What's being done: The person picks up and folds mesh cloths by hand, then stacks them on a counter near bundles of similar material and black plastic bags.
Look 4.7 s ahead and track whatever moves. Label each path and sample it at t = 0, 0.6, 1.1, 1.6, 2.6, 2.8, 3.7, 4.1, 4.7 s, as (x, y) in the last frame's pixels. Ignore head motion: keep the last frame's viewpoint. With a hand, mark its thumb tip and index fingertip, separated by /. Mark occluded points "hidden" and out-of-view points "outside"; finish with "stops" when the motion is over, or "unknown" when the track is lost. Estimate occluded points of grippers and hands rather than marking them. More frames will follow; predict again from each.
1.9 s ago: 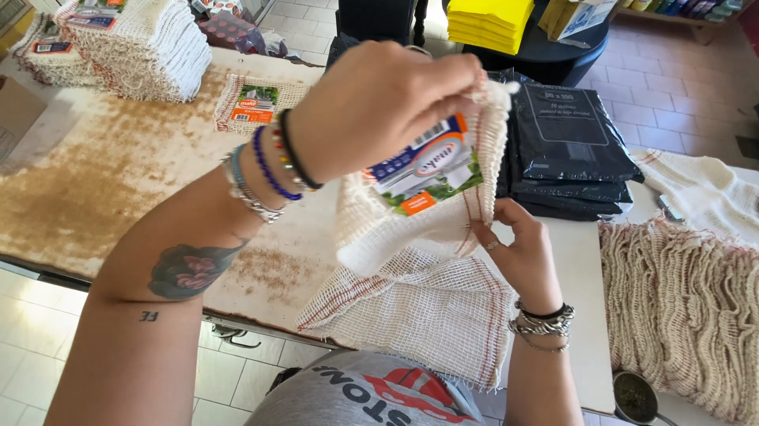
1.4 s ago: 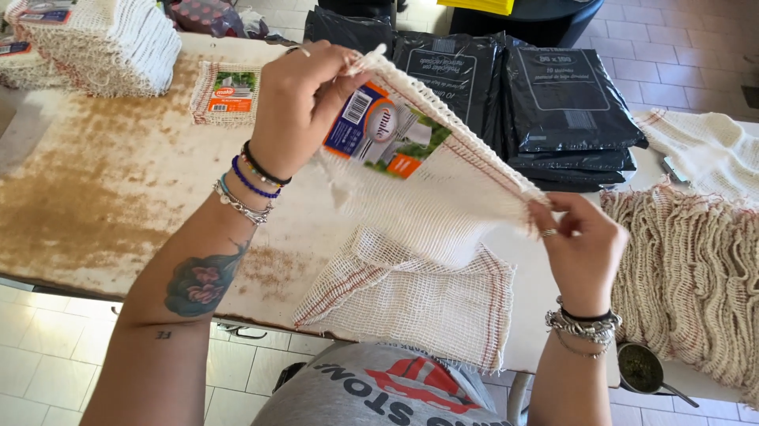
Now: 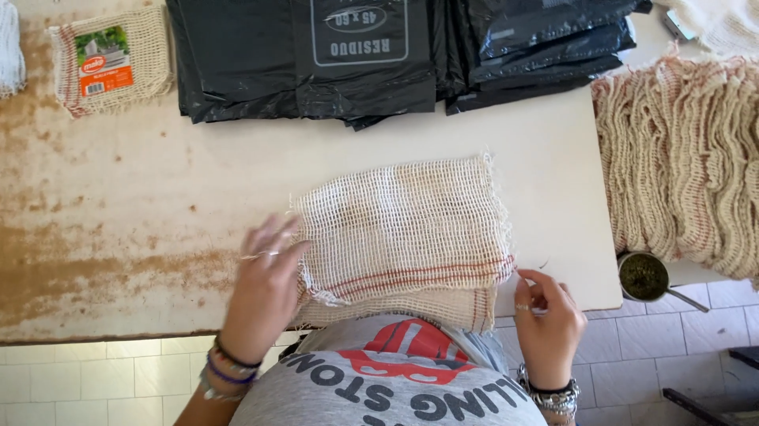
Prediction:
cream mesh cloth with red stripes and label: (403, 231) (396, 221) (412, 231) (389, 232) (435, 242) (454, 228) (445, 220) stops
left hand: (294, 264)/(320, 244) (471, 266)/(483, 222) (403, 201)/(405, 187) (350, 193)/(338, 180) (449, 199)/(479, 174) (475, 169)/(490, 142) (428, 150)/(426, 147) (430, 152)/(433, 146) (406, 202)/(398, 207)
right hand: (519, 284)/(518, 274) (492, 251)/(510, 259) (496, 247)/(504, 259) (351, 242)/(356, 196) (475, 231)/(438, 243) (469, 233)/(497, 213) (478, 235)/(479, 214) (476, 240)/(500, 214) (457, 258)/(468, 261)

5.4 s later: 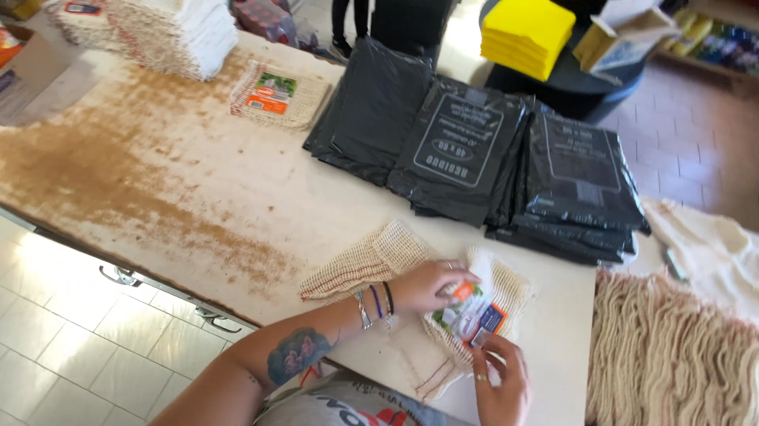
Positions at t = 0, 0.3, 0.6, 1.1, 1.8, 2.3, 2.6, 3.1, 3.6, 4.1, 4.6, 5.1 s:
cream mesh cloth with red stripes and label: (480, 305) (488, 360) (406, 327) (340, 280) (261, 68) (271, 86) (278, 95) stops
cream mesh cloth with red stripes and label: (385, 290) (385, 290) (385, 290) (385, 290) (385, 290) (385, 290) (385, 290) (385, 290) (385, 290) (392, 293) (412, 323) (408, 329)
left hand: (454, 304)/(482, 286) (445, 354)/(491, 362) (367, 299)/(393, 263) (291, 237)/(294, 239) (241, 76)/(247, 51) (253, 95)/(261, 72) (253, 91)/(260, 75) (261, 92)/(257, 77) (228, 181)/(240, 169) (319, 297)/(328, 295) (350, 269)/(346, 269) (345, 281)/(360, 267)
right hand: (477, 351)/(489, 340) (502, 370)/(544, 308) (442, 328)/(445, 315) (389, 289)/(397, 276) (295, 96)/(303, 60) (299, 104)/(304, 73) (308, 117)/(314, 92) (294, 112)/(299, 87) (392, 336)/(404, 331) (419, 328)/(431, 312) (493, 326)/(499, 328) (526, 313)/(528, 317)

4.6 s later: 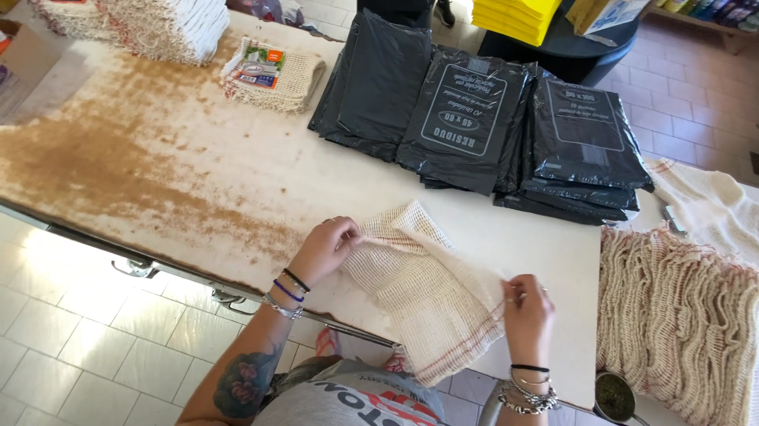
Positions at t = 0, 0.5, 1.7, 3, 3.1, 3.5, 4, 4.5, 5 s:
cream mesh cloth with red stripes and label: (425, 290) (418, 292) (402, 266) (418, 274) (412, 276) (383, 281) (386, 276) (380, 275) (401, 264)
left hand: (363, 241)/(358, 242) (358, 254)/(372, 239) (338, 195)/(338, 188) (398, 213)/(404, 228) (394, 210)/(403, 230) (385, 212)/(398, 221) (372, 200)/(388, 209) (379, 208)/(391, 204) (427, 193)/(427, 182)
right hand: (503, 285)/(508, 287) (532, 272)/(535, 275) (491, 243)/(502, 241) (446, 241)/(448, 235) (439, 243)/(440, 237) (387, 222)/(393, 211) (399, 216)/(403, 215) (395, 209)/(390, 202) (431, 175)/(448, 170)

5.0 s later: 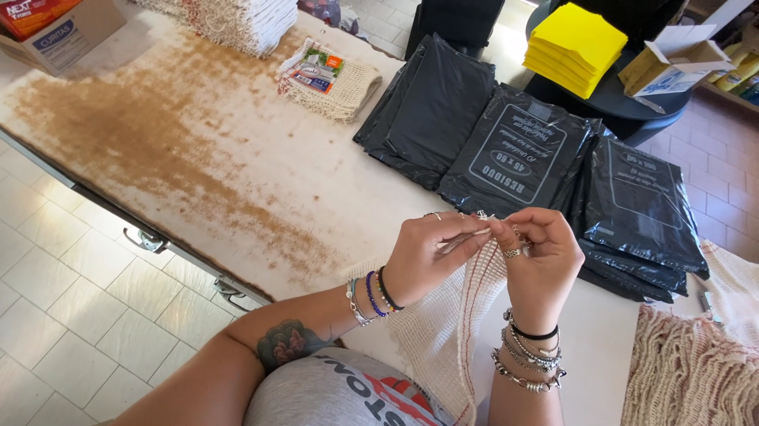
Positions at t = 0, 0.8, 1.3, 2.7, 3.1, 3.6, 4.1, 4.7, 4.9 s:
cream mesh cloth with red stripes and label: (445, 314) (476, 236) (461, 250) (416, 287) stops
left hand: (485, 240)/(487, 227) (401, 159)/(443, 156) (377, 142)/(401, 141) (354, 288)/(337, 277) (343, 293)/(326, 294) (351, 262)/(360, 256) (345, 257)/(366, 249) (355, 258)/(351, 252) (359, 260)/(374, 245)
right hand: (490, 220)/(511, 218) (570, 257)/(577, 251) (565, 220)/(593, 220) (426, 337)/(456, 297) (431, 340)/(458, 298) (428, 341)/(458, 299) (423, 349)/(461, 299) (422, 347)/(460, 296) (414, 339)/(449, 289)

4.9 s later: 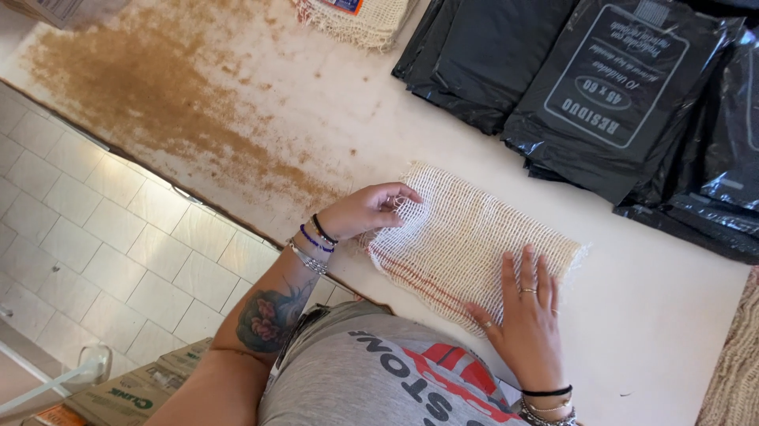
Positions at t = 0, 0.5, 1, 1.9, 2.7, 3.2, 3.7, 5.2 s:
left hand: (404, 223)/(420, 204) (421, 197)/(428, 176) (427, 190)/(438, 167) (419, 189)/(430, 173) (397, 248)/(401, 243) (383, 257)/(383, 250) (387, 247)/(372, 230) (372, 293)/(380, 246)
right hand: (467, 307)/(508, 253) (544, 282)/(562, 270) (565, 253)/(571, 257) (584, 255)/(585, 260) (512, 239)/(504, 230) (405, 252)/(410, 209) (391, 283)/(403, 211) (389, 282)/(402, 208)

